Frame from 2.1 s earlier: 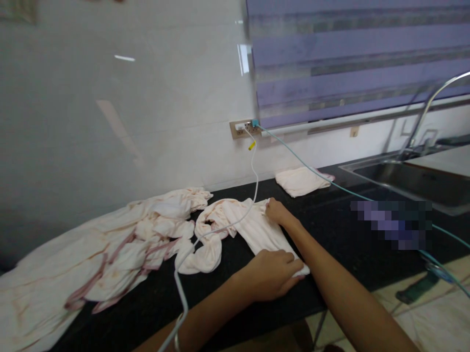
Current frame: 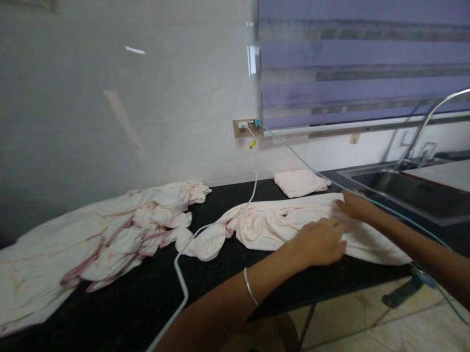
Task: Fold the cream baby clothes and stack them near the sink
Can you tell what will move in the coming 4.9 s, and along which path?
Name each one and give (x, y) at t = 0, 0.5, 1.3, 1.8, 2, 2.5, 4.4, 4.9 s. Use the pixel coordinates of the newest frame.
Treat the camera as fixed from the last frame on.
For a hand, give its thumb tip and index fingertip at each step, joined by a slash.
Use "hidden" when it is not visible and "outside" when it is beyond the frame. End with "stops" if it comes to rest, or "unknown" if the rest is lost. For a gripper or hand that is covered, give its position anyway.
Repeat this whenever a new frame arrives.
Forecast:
cream baby pants with pink cuffs: (283, 225) (287, 225) (284, 229) (280, 223) (280, 224) (280, 224) (274, 220) (274, 215)
left hand: (348, 245)/(347, 236) (263, 217)/(258, 213) unknown

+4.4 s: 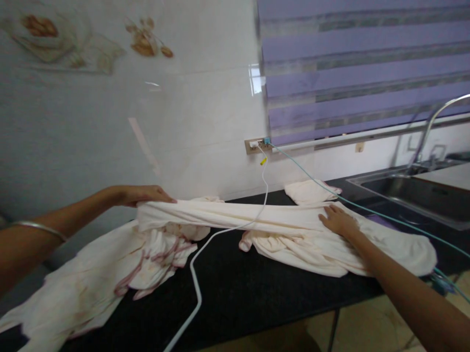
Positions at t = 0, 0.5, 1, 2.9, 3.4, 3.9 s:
cream baby pants with pink cuffs: (290, 230) (290, 225) (289, 231) (276, 231) (272, 233) (274, 234)
left hand: (173, 206)/(168, 206) (161, 191)/(160, 188) (160, 196)/(161, 200) unknown
right hand: (321, 216)/(325, 209) (322, 216)/(325, 209) (323, 216)/(326, 210) (312, 211)/(324, 208) stops

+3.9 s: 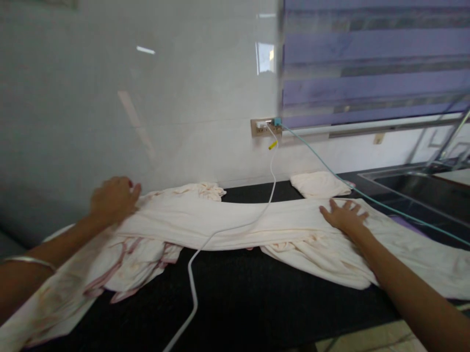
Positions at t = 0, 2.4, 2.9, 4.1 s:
cream baby pants with pink cuffs: (279, 229) (262, 266) (255, 261) (262, 263)
left hand: (147, 186)/(137, 187) (65, 282)/(44, 292) (367, 291)/(356, 278) outside
right hand: (322, 207)/(334, 202) (340, 229)/(334, 220) (341, 229)/(334, 220) (336, 226)/(334, 214)

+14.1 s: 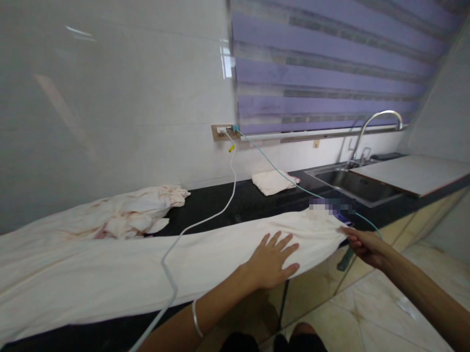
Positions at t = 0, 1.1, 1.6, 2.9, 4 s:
cream baby pants with pink cuffs: (198, 262) (185, 264) (186, 266) (166, 273) (166, 269)
left hand: (299, 271)/(300, 247) (297, 267)/(300, 250) (297, 234)/(293, 219) (252, 234)/(254, 225) (258, 244)/(249, 227)
right hand: (339, 229)/(352, 237) (333, 226)/(339, 228) (333, 214)/(325, 211) (276, 234)/(271, 218) (263, 247)/(256, 230)

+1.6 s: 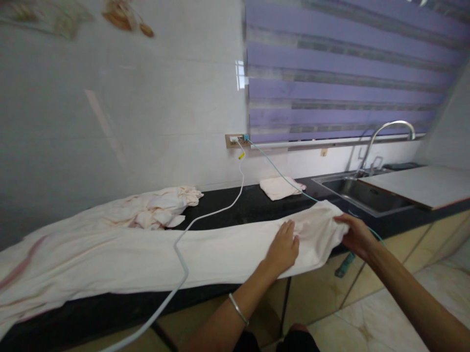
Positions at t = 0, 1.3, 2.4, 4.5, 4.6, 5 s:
cream baby pants with pink cuffs: (198, 256) (183, 259) (182, 257) (209, 250) (208, 251) (202, 254)
left hand: (298, 236)/(295, 222) (256, 232)/(258, 225) (261, 243)/(254, 227) (264, 236)/(271, 230) stops
right hand: (332, 219)/(325, 216) (278, 234)/(275, 220) (266, 246)/(261, 230) (289, 202)/(286, 205) (288, 205)/(285, 204) (288, 205)/(289, 208)

